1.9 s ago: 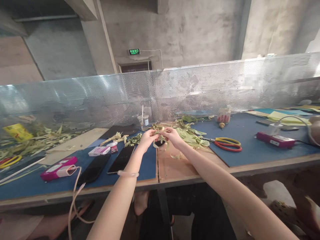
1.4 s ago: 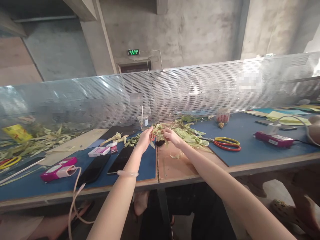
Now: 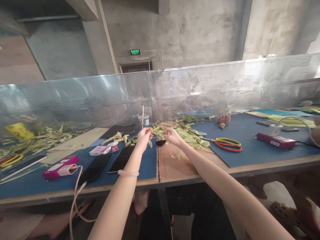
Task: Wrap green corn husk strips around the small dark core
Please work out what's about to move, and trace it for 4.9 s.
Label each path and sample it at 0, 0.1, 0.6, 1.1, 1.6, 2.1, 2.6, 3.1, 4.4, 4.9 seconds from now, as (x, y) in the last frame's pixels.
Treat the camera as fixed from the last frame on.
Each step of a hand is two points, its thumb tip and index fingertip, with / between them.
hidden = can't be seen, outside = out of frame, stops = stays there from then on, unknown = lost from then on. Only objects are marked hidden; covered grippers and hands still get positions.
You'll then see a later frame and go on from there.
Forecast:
green corn husk strip bundle: (154, 135) (153, 135) (151, 134) (143, 133) (153, 135) (153, 134) (148, 134) (156, 133) (158, 135) (159, 135)
left hand: (152, 129)/(152, 128) (152, 129)/(152, 128) (148, 127)/(149, 127) (141, 127)/(142, 127) (150, 128)/(152, 129) (153, 129)/(154, 129) (144, 127)/(143, 122) (151, 128)/(151, 128) (156, 130)/(158, 130) (156, 131)/(157, 131)
right hand: (162, 131)/(161, 129) (162, 131)/(162, 129) (160, 135)/(160, 133) (159, 137)/(161, 135) (160, 138)/(162, 137) (160, 134)/(160, 132) (159, 135)/(159, 133) (161, 132)/(161, 131) (161, 136)/(161, 137) (161, 136)/(161, 134)

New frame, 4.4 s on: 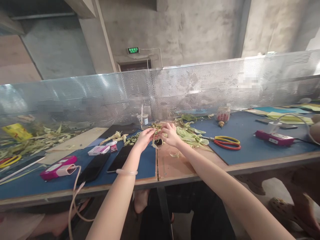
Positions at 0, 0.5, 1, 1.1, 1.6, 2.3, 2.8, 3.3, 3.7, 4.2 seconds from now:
left hand: (155, 129)/(157, 129) (154, 130)/(156, 130) (151, 127)/(154, 127) (152, 127)/(154, 127) (153, 128)/(155, 128) (153, 128)/(155, 128) (156, 130)/(158, 129) (158, 131)/(159, 131) (159, 131)/(161, 132) (161, 134)/(163, 136)
right hand: (159, 135)/(160, 136) (159, 135)/(160, 133) (160, 132)/(161, 133) (155, 136)/(159, 139) (151, 142)/(152, 140) (151, 145)/(153, 144) (161, 133)/(160, 131) stops

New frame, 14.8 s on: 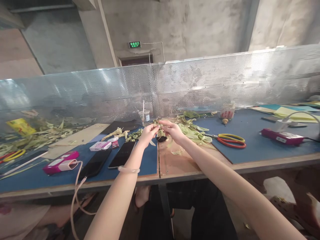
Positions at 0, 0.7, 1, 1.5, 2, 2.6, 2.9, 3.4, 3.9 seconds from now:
right hand: (162, 127)/(158, 123) (161, 130)/(156, 123) (162, 130)/(157, 123) (162, 130)/(157, 120) (166, 129)/(158, 123) (161, 129)/(161, 130) stops

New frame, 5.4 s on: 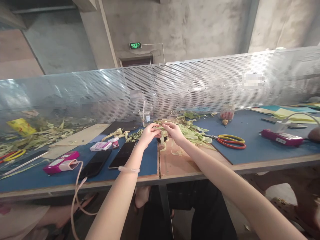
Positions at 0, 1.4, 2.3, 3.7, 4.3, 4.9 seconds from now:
right hand: (164, 125)/(162, 126) (159, 132)/(160, 127) (161, 132)/(159, 127) (160, 129)/(159, 127) (163, 125)/(163, 128) (160, 129)/(159, 132)

